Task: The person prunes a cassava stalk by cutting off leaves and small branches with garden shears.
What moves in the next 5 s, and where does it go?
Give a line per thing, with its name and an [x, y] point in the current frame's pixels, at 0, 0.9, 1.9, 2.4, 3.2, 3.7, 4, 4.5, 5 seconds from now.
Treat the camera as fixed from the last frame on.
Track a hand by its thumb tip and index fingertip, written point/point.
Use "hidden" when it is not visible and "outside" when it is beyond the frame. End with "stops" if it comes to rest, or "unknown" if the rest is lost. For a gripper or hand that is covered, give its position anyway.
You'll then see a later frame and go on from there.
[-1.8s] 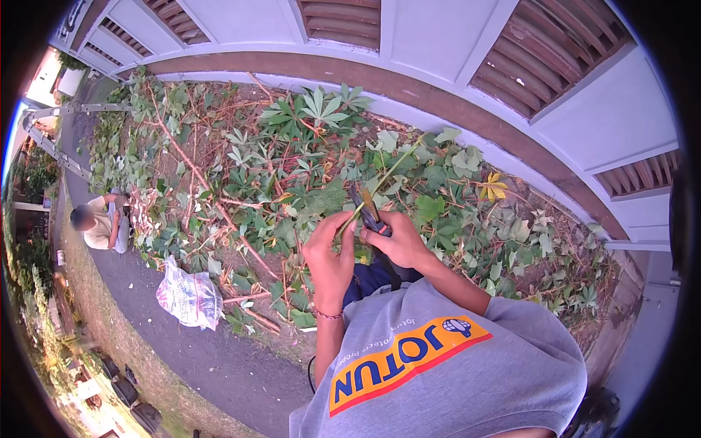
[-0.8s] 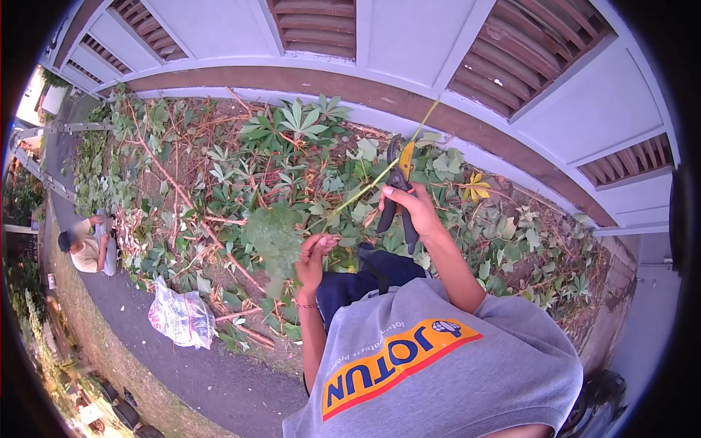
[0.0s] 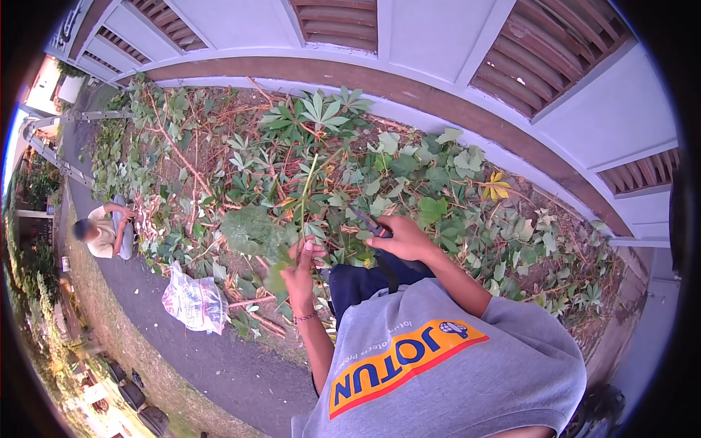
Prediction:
black garden shears with yellow blade: [373, 227] [391, 203] [349, 235] [376, 215] [424, 206] [402, 231] [392, 241] [380, 255] [380, 249]
thin green leaf stem: [305, 203] [326, 226] [317, 236] [320, 234] hidden hidden hidden hidden hidden
left hand: [308, 242]/[312, 236] [335, 228]/[340, 225] [329, 234]/[323, 227] [332, 227]/[325, 222] [365, 267]/[355, 254] [340, 317]/[342, 315] [342, 310]/[350, 307] [308, 266]/[305, 267] [304, 218]/[301, 219]
right hand: [370, 243]/[382, 237] [380, 210]/[383, 209] [344, 254]/[355, 250] [359, 224]/[371, 234] [415, 211]/[416, 214] [454, 282]/[458, 288] [437, 272]/[439, 275] [377, 255]/[371, 259] [384, 249]/[373, 257]

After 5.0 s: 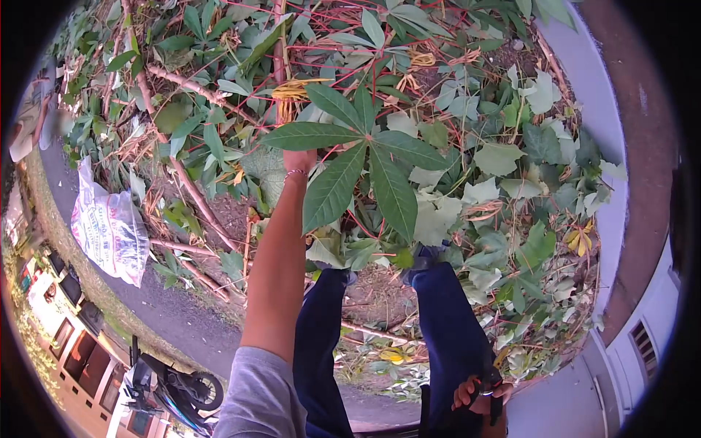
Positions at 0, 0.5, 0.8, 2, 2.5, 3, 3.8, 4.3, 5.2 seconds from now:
black garden shears with yellow blade: [490, 383] [492, 377] [483, 380] outside hidden hidden hidden hidden outside
leafy cassava stalk: [287, 115] [265, 117] [244, 124] hidden hidden hidden hidden hidden hidden
left hand: [316, 138]/[308, 135] [307, 163]/[297, 146] [297, 185]/[294, 162] unknown
right hand: [499, 393]/[471, 392] [501, 387]/[473, 384] [492, 386]/[466, 384] outside/[466, 434] unknown

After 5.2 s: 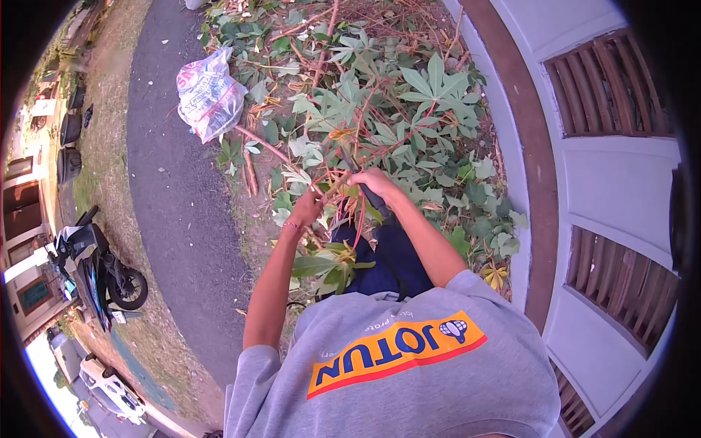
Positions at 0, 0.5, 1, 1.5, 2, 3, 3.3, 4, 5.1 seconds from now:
black garden shears with yellow blade: [359, 177] [385, 178] [391, 215] [469, 186] [455, 176] [504, 235] [444, 225] [427, 219] [430, 198]
leafy cassava stalk: [342, 181] [348, 166] [380, 150] [432, 158] [440, 175] [469, 171] [467, 178] [442, 170] [431, 180]
left hand: [327, 200]/[323, 206] [332, 185]/[324, 188] [362, 179]/[359, 174] [404, 195]/[400, 183] [418, 207]/[412, 200] [441, 202]/[434, 195] [442, 204]/[435, 193] [416, 195]/[407, 191] [402, 209]/[397, 199]
right hand: [350, 181]/[355, 187] [386, 193]/[390, 182] [381, 225]/[389, 219] [462, 194]/[481, 183] [452, 188]/[469, 177] [499, 236]/[492, 237] [439, 221]/[433, 223] [423, 220]/[417, 229] [435, 177]/[422, 190]

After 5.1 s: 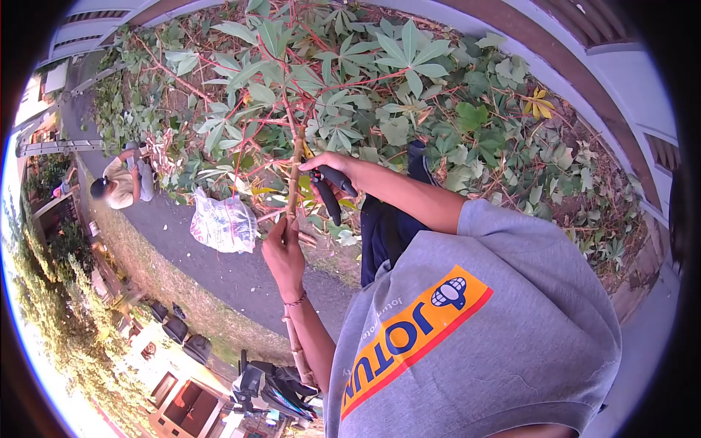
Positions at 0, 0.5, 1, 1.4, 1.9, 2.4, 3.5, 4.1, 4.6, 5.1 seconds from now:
black garden shears with yellow blade: [321, 178] [318, 179] [321, 182] [322, 181] [318, 171] [320, 180] [360, 184] hidden hidden [494, 129]
leafy cassava stalk: [295, 177] [294, 167] [295, 165] [292, 168] [294, 173] [295, 175] [179, 170] hidden hidden hidden
left hand: [294, 224]/[289, 220] [291, 224]/[285, 219] [295, 229]/[288, 223] [291, 231]/[287, 227] [293, 232]/[286, 226] [294, 233]/[287, 227] [163, 201]/[162, 199] unknown
right hand: [301, 167]/[309, 182] [304, 172]/[307, 188] [318, 177]/[310, 198] [320, 172]/[313, 197] [310, 162]/[307, 181] [307, 176]/[315, 186] [362, 205]/[361, 188] unknown

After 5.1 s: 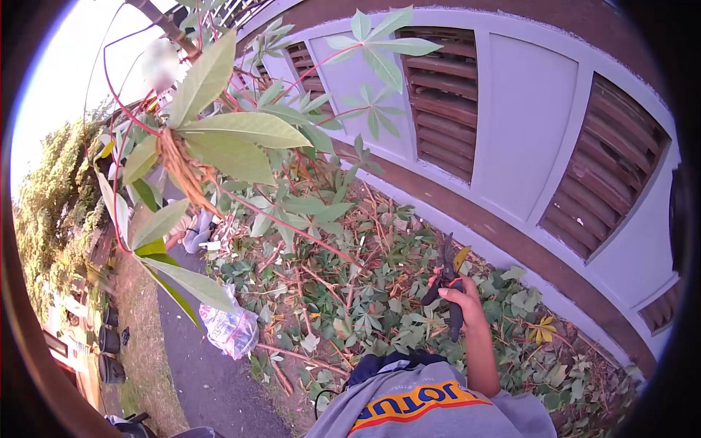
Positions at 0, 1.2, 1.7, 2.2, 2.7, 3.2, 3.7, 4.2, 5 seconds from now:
black garden shears with yellow blade: [449, 280] [445, 304] [435, 289] [308, 285] [344, 241] [422, 321] [413, 328] [377, 326] [351, 299]
leafy cassava stalk: [214, 82] [370, 294] [365, 286] [385, 271] [373, 284] [364, 290] [372, 271] [343, 260] [314, 255]
left hand: outside [342, 249]/[340, 248] [346, 246]/[343, 247] [365, 243]/[363, 243] [388, 230]/[389, 227] [374, 232]/[369, 229] [368, 248]/[376, 237] [349, 196]/[355, 186] [317, 183]/[312, 170]
right hand: [442, 292]/[437, 272] [438, 314]/[437, 297] [431, 300]/[424, 284] [313, 295]/[308, 298] [351, 256]/[335, 249] [430, 316]/[415, 321] [413, 338]/[398, 328] [364, 339]/[366, 323] [340, 304]/[344, 310]

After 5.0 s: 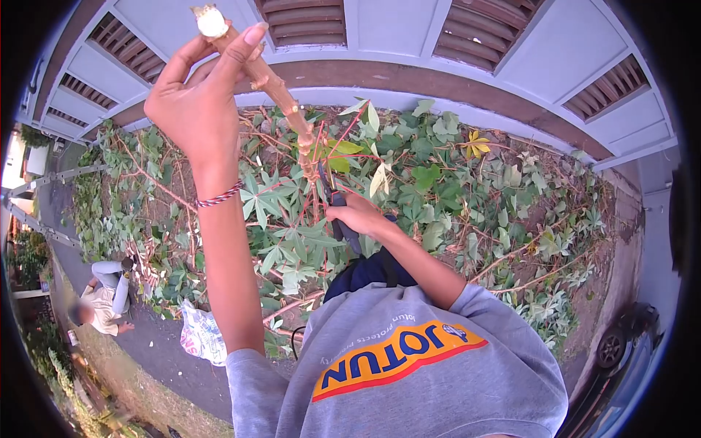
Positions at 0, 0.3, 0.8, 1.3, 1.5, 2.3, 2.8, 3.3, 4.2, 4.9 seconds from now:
black garden shears with yellow blade: [333, 200] [331, 195] [331, 188] [321, 193] [338, 174] [306, 205] [312, 204] [326, 190] [308, 192] [440, 264]
leafy cassava stalk: [307, 151] [317, 144] [321, 144] [287, 152] [288, 152] [281, 165] [286, 167] [292, 176] [313, 155] [314, 192]
left hand: [262, 31]/[232, 29] [239, 29]/[202, 40] [243, 74]/[212, 87] [216, 93]/[190, 110] [208, 108]/[191, 123] [148, 124]/[142, 115] [132, 120]/[132, 106] [119, 114]/[130, 87] [97, 133]/[126, 109] [227, 126]/[210, 132]
right hand: [327, 214]/[332, 218] [325, 211]/[332, 213] [327, 206]/[334, 202] [314, 206]/[320, 205] [328, 188]/[329, 188] [303, 219]/[315, 215] [308, 219]/[320, 218] [315, 203]/[323, 205] [295, 204]/[306, 209] [436, 260]/[430, 264]

